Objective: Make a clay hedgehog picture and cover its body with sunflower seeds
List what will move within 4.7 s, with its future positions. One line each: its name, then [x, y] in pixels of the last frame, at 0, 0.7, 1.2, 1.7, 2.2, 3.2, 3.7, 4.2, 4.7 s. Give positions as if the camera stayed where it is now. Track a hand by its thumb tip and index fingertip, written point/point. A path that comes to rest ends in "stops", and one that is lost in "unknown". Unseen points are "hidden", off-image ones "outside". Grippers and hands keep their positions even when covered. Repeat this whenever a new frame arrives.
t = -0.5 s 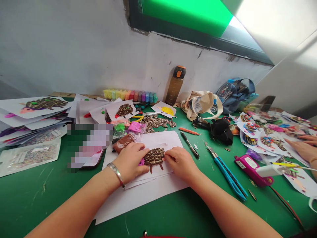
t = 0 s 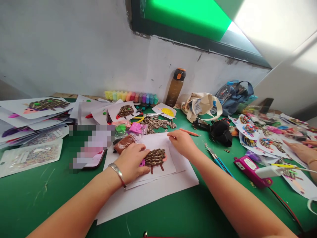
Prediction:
striped sunflower seed: hidden [169, 136] [165, 159] [166, 158] [164, 158] [165, 158] [165, 159] hidden hidden
right hand: [172, 136]/[167, 138] [173, 135]/[169, 137] [169, 158]/[165, 160] [171, 158]/[166, 160] [168, 159]/[163, 161] [168, 159]/[166, 163] [170, 159]/[167, 163] [172, 140]/[169, 145] [168, 128]/[166, 130]

